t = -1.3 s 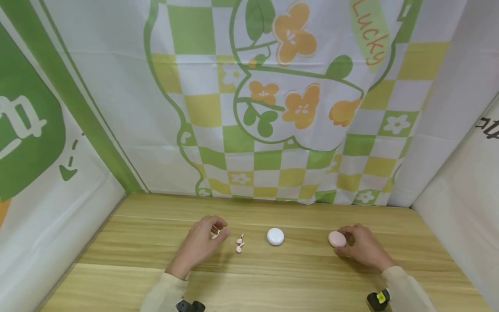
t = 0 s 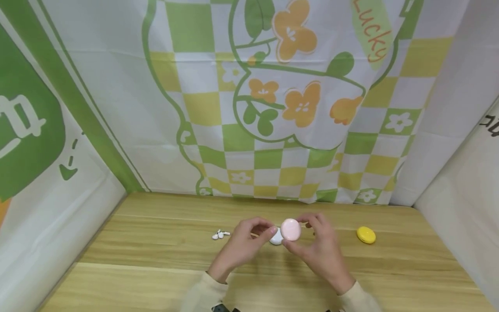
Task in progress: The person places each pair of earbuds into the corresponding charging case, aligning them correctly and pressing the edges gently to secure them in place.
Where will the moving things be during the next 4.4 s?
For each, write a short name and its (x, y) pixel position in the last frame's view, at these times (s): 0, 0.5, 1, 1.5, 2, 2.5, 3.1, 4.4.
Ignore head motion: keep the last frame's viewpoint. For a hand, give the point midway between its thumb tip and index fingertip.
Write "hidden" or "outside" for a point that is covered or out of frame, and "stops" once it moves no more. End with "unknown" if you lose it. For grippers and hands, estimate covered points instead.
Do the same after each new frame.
pink charging case: (291, 230) (283, 234) (279, 231) (280, 233) (280, 232) (278, 231) (282, 227) (282, 228)
pink earbud: (240, 247) (240, 247) (240, 247) (240, 247) (240, 247) (240, 247) (240, 247) (253, 224)
left hand: (269, 227) (274, 232) (268, 227) (270, 228) (270, 227) (266, 225) (244, 221) (246, 224)

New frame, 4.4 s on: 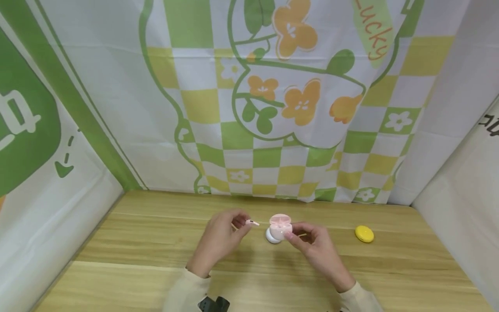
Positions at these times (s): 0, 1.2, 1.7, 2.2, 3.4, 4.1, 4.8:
pink earbud: (252, 223) (269, 223) (269, 223) (269, 223) (271, 226) stops
left hand: (244, 222) (260, 221) (260, 222) (260, 221) (258, 219) (237, 232) (233, 238)

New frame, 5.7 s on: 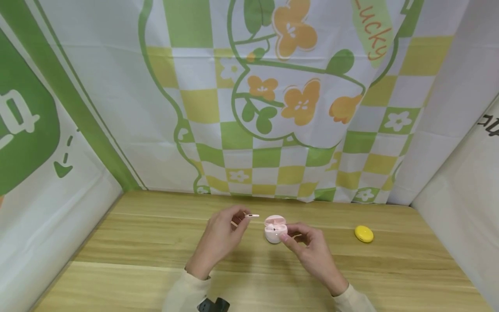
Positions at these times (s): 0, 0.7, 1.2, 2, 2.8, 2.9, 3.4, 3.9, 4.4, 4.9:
pink earbud: (252, 216) (255, 215) (268, 220) (272, 224) (275, 226) stops
left hand: (244, 216) (253, 215) (264, 220) (267, 226) (268, 227) (268, 227) (258, 218) (253, 215) (257, 220) (258, 221)

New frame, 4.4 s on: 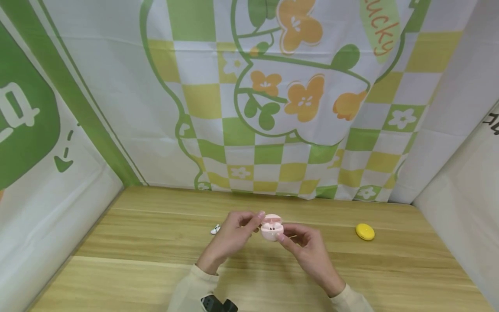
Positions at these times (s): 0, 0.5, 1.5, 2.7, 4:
pink charging case: (272, 228) (273, 228) (273, 228) (289, 219) (335, 229)
left hand: (258, 218) (260, 218) (262, 220) (247, 213) (216, 215)
right hand: (269, 230) (269, 230) (269, 230) (285, 221) (332, 227)

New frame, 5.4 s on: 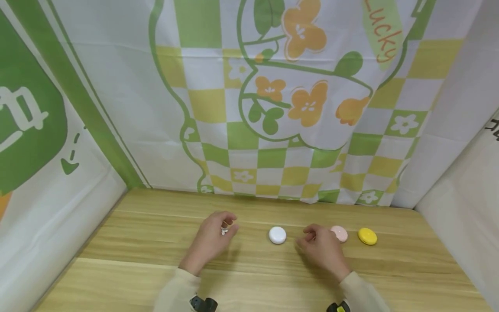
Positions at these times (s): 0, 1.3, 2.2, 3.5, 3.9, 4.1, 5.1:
white charging case: (278, 235) (278, 232) (280, 234) (277, 225) (278, 227) (276, 231) (272, 233)
left hand: (231, 221) (245, 222) (265, 230) (265, 224) (265, 226) (265, 224) (261, 224)
right hand: (293, 234) (268, 232) (270, 235) (272, 228) (272, 230) (270, 233) (266, 237)

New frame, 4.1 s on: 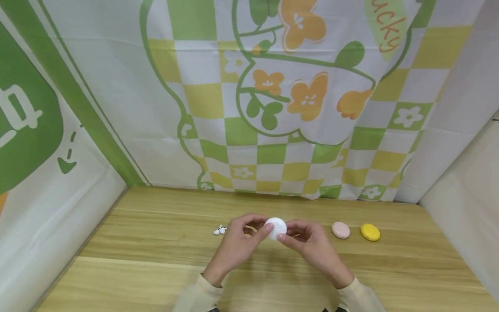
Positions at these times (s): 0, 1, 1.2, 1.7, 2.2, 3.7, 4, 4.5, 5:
white charging case: (275, 229) (271, 231) (272, 229) (279, 224) (278, 225) (282, 220) (283, 221) (281, 224) (277, 226)
white earbud: (217, 231) (217, 231) (217, 231) (218, 229) (220, 228) (247, 211) (250, 211) stops
left hand: (265, 222) (261, 222) (256, 219) (219, 215) (212, 227) (240, 212) (242, 211) (244, 210) (246, 207)
right hand: (270, 231) (266, 235) (268, 233) (274, 229) (274, 229) (278, 225) (279, 225) (277, 228) (273, 230)

